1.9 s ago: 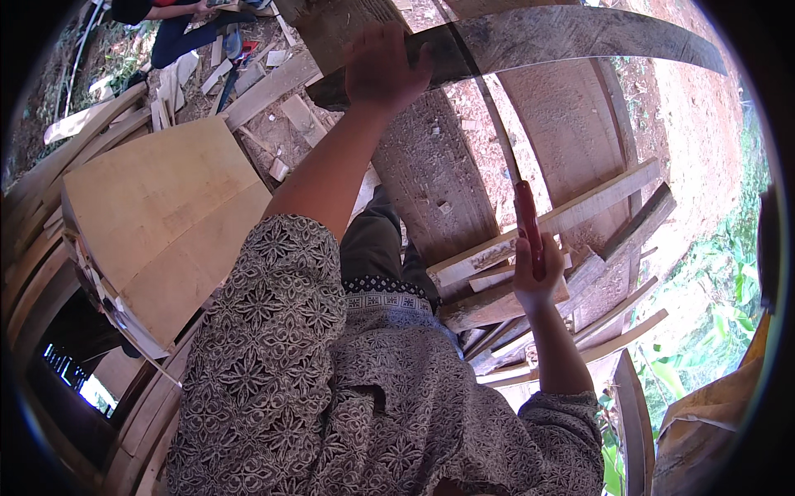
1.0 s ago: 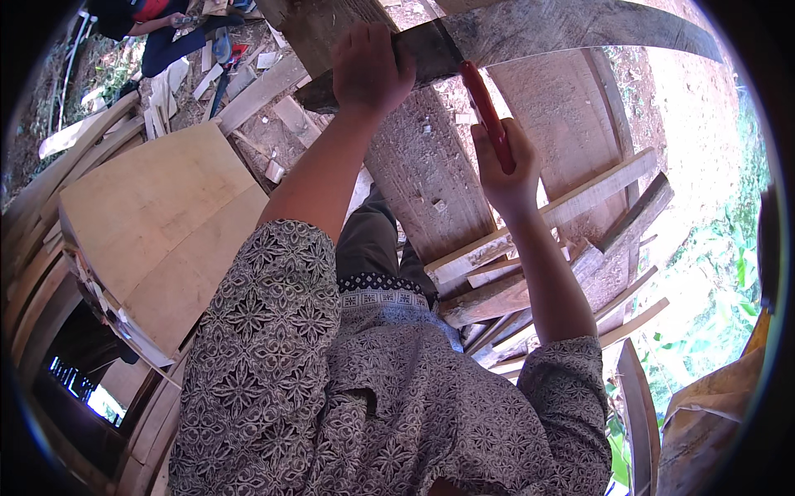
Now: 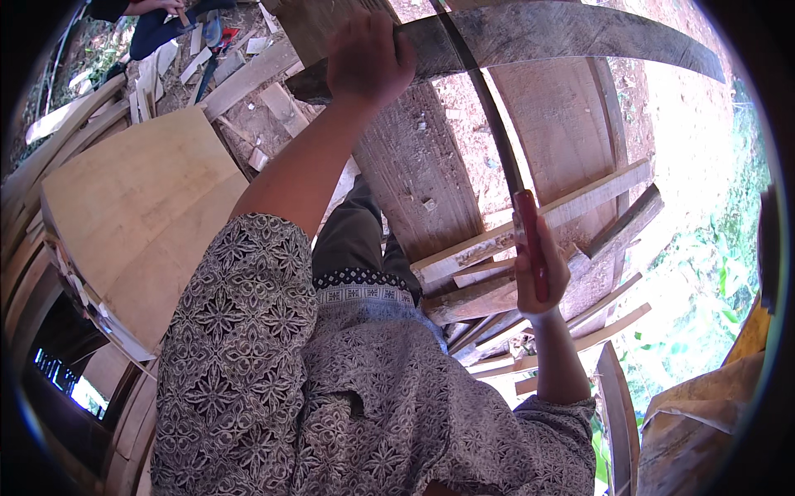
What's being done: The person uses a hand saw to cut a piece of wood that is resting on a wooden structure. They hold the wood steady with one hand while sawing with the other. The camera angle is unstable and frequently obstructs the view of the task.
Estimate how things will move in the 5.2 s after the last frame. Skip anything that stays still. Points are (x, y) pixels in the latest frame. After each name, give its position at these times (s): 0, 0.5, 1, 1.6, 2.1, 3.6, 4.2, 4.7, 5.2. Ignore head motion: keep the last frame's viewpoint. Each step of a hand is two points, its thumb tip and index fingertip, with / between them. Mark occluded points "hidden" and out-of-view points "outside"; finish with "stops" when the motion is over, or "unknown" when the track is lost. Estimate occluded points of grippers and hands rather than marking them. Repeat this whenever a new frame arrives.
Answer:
hand saw with red handle: (509, 167) (503, 160) (490, 117) (493, 119) (477, 58) (509, 128) (501, 213) (532, 189) (514, 146)
long weathered grey wooden plank: (507, 35) (509, 33) (514, 32) (507, 23) (511, 22) (534, 21) (527, 56) stops
left hand: (403, 34)/(391, 27) (399, 36)/(386, 29) (404, 36)/(391, 28) (397, 31)/(384, 23) (399, 31)/(387, 21) (408, 30)/(392, 25) (416, 70)/(399, 62) stops
right hand: (522, 242)/(537, 199) (517, 235)/(530, 197) (501, 184)/(514, 141) (513, 201)/(520, 155) (500, 145)/(506, 92) (549, 250)/(562, 169) (537, 376)/(552, 297) (559, 333)/(583, 264) (551, 263)/(560, 193)

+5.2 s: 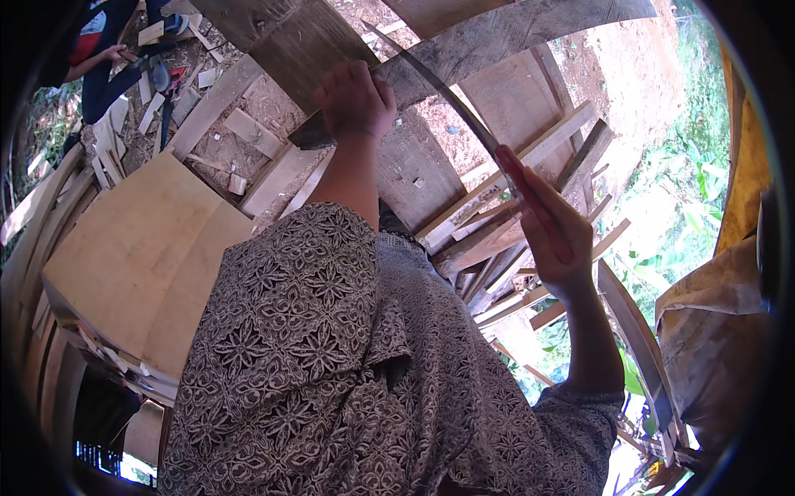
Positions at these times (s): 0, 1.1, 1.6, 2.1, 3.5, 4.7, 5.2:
hand saw with red handle: (482, 134) (435, 87) (426, 67) (413, 40) (437, 86) (446, 101) (414, 48)
right hand: (524, 205)/(519, 158) (483, 156)/(478, 111) (462, 129)/(457, 87) (453, 107)/(447, 68) (475, 152)/(472, 114) (481, 165)/(478, 123) (439, 95)/(438, 57)

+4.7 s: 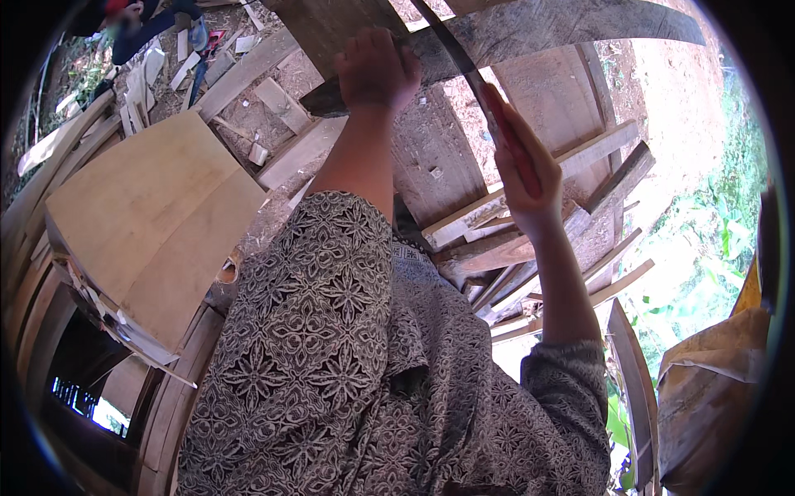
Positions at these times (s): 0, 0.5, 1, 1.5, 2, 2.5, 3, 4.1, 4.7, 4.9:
hand saw with red handle: (472, 77) (441, 16) (453, 43) (510, 130) (476, 74) (483, 114) (518, 173) (458, 66) (471, 86) (503, 157)
long weathered grey wooden plank: (502, 31) (512, 31) (507, 35) (497, 35) (490, 1) (525, 57) (521, 56) (517, 58) (516, 60) (512, 53)
left hand: (406, 51)/(386, 41) (409, 47)/(389, 35) (409, 52)/(388, 42) (405, 51)/(384, 41) (390, 33)/(367, 21) (409, 74)/(392, 61) stops
right hand: (505, 156)/(506, 106) (466, 72)/(468, 29) (492, 118)/(490, 66) (551, 229)/(543, 168) (509, 163)/(506, 102) (506, 193)/(516, 135) (543, 283)/(558, 218) (489, 141)/(489, 88) (499, 174)/(505, 117) (540, 291)/(548, 227)

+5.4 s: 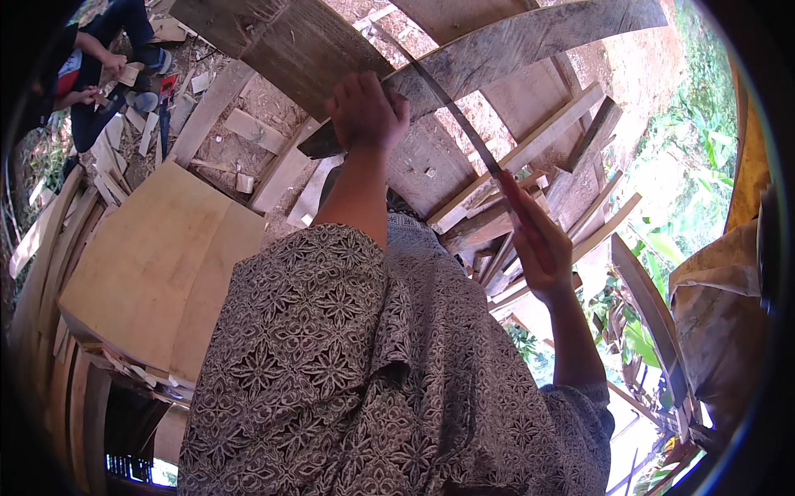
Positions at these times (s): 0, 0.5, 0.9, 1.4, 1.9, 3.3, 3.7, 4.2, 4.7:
hand saw with red handle: (481, 149) (437, 83) (451, 101) (505, 192) (495, 169) (495, 175) (514, 240) (485, 213) (482, 179)
long weathered grey wooden plank: (477, 57) (466, 65) (449, 76) (433, 81) (455, 63) (482, 44) (510, 47) (533, 44) (529, 58)
left hand: (392, 93)/(370, 83) (392, 90)/(373, 79) (391, 88)/(370, 76) (383, 82)/(361, 72) (385, 79)/(363, 71) (386, 77)/(365, 70) (401, 89)/(371, 63) (377, 116)/(368, 66) (380, 126)/(379, 82)
right hand: (515, 226)/(515, 181) (465, 144)/(470, 101) (472, 156)/(473, 116) (534, 263)/(535, 225) (524, 237)/(523, 197) (517, 250)/(525, 213) (525, 316)/(536, 287) (499, 260)/(503, 238) (499, 233)/(501, 221)

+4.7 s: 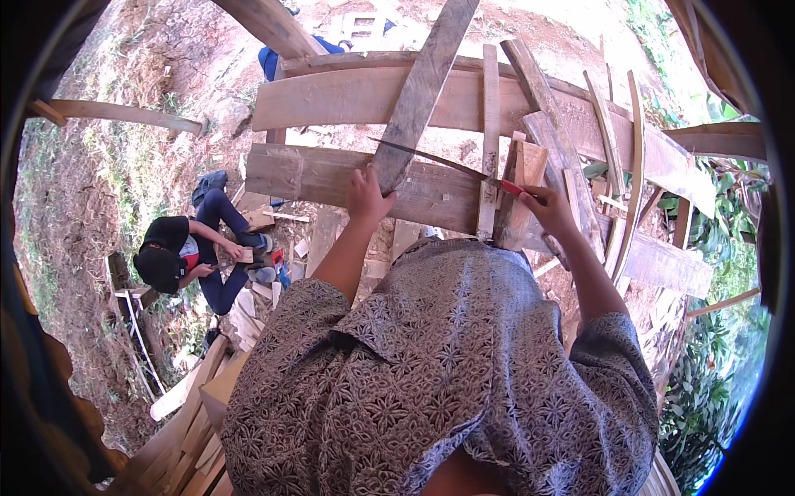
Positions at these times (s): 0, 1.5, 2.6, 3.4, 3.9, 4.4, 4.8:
hand saw with red handle: (472, 174) (480, 171) (458, 175) (448, 167) (452, 168) (472, 190) (486, 185)
long weathered grey wooden plank: (422, 84) (415, 118) (427, 113) (421, 103) stops
left hand: (393, 195)/(369, 170) (383, 232)/(364, 222) (416, 176)/(388, 166) (398, 174)/(377, 164) stops
right hand: (519, 198)/(520, 191) (564, 220)/(563, 200) (509, 212)/(500, 184) (487, 197)/(480, 173) (494, 200)/(486, 177) (526, 227)/(515, 199) (537, 220)/(527, 194)

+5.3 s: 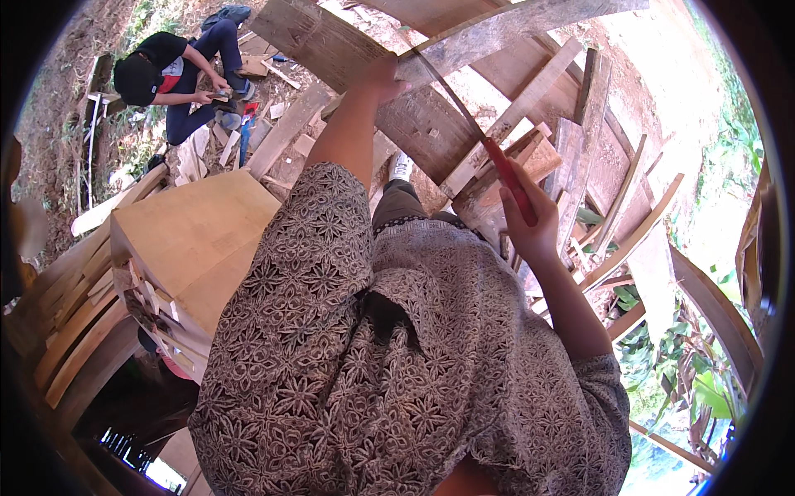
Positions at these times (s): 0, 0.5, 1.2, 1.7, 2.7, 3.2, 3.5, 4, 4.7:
hand saw with red handle: (475, 126) (461, 117) (445, 75) (429, 54) (431, 62) (429, 57) (470, 124) (450, 103) (566, 164)
left hand: (405, 84)/(389, 63) (409, 84)/(396, 65) (413, 86)/(400, 63) (418, 87)/(403, 67) (421, 87)/(407, 70) (420, 87)/(408, 71) (411, 91)/(398, 74) (409, 88)/(394, 71) (402, 71)/(395, 42)
right hand: (494, 178)/(504, 148) (494, 172)/(487, 134) (471, 131)/(479, 107) (456, 97)/(460, 75) (460, 104)/(463, 81) (456, 104)/(458, 80) (501, 177)/(505, 143) (473, 161)/(477, 122) (587, 306)/(589, 249)

